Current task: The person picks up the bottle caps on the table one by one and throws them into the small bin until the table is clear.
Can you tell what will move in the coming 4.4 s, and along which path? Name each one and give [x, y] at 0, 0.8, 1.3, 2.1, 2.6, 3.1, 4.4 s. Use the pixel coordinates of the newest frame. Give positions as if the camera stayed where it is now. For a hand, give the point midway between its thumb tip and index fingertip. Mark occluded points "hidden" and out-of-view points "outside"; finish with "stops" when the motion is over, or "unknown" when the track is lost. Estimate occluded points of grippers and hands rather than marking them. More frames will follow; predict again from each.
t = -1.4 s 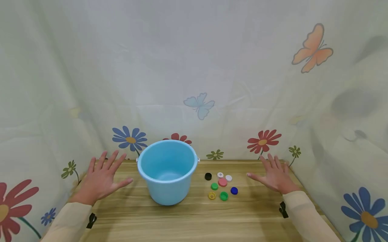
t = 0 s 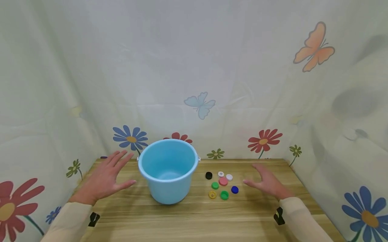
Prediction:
left hand: [132, 167] [137, 171] [141, 172] [148, 174] [153, 178] [154, 180] [155, 183]
right hand: [242, 171] [234, 182] [232, 184] [230, 186] [229, 186] stops

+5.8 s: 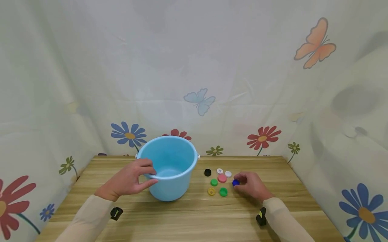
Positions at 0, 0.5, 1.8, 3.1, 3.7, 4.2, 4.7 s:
dark blue bottle cap: [235, 183] [234, 179] [230, 170] [217, 164] [212, 159] [206, 157] [201, 154]
right hand: [229, 181] [228, 178] [224, 169] [213, 163] [207, 159] [202, 155] [197, 153]

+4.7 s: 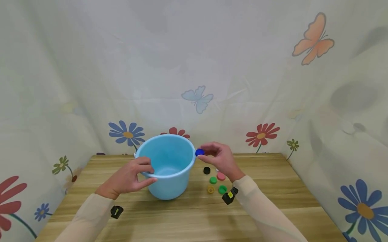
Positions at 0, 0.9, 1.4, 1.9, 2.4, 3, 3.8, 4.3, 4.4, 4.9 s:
dark blue bottle cap: [199, 153] [194, 150] [194, 149] [194, 148] [192, 148] [191, 148] [188, 149] [188, 149] [188, 149] [186, 163]
right hand: [195, 151] [190, 149] [190, 148] [190, 147] [189, 147] [187, 147] [184, 148] stops

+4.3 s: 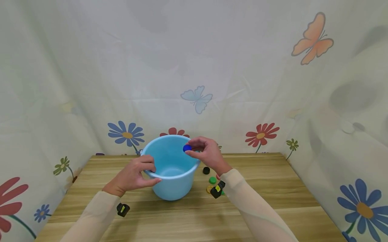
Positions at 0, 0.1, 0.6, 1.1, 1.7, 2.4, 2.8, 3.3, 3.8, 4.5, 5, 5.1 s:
dark blue bottle cap: [187, 149] [187, 149] [185, 163] hidden hidden hidden hidden hidden hidden hidden hidden hidden
right hand: [184, 147] [184, 147] [183, 147] [185, 147] [192, 148] [200, 151] [205, 153] [210, 159] [214, 164] [216, 172] [216, 177] [216, 178]

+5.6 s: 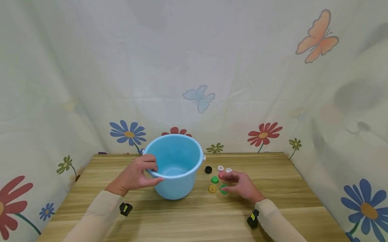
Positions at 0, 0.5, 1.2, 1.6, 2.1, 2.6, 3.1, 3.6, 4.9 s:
green bottle cap: [224, 189] [224, 189] [224, 189] [224, 189] [225, 189] [225, 189] [224, 186] [225, 179] [224, 166]
right hand: [217, 181] [218, 184] [219, 187] [218, 187] [218, 187] [218, 187] [218, 183] [219, 177] [218, 164]

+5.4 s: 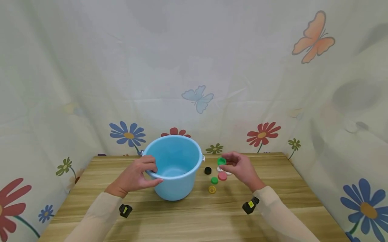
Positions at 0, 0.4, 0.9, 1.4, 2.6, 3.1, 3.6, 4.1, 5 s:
green bottle cap: [222, 161] [220, 159] [216, 156] [211, 153] [199, 149] [196, 149] [194, 148] [192, 148] [188, 157]
right hand: [216, 161] [214, 158] [211, 155] [206, 152] [194, 148] [192, 148] [189, 147] [188, 147] [186, 146]

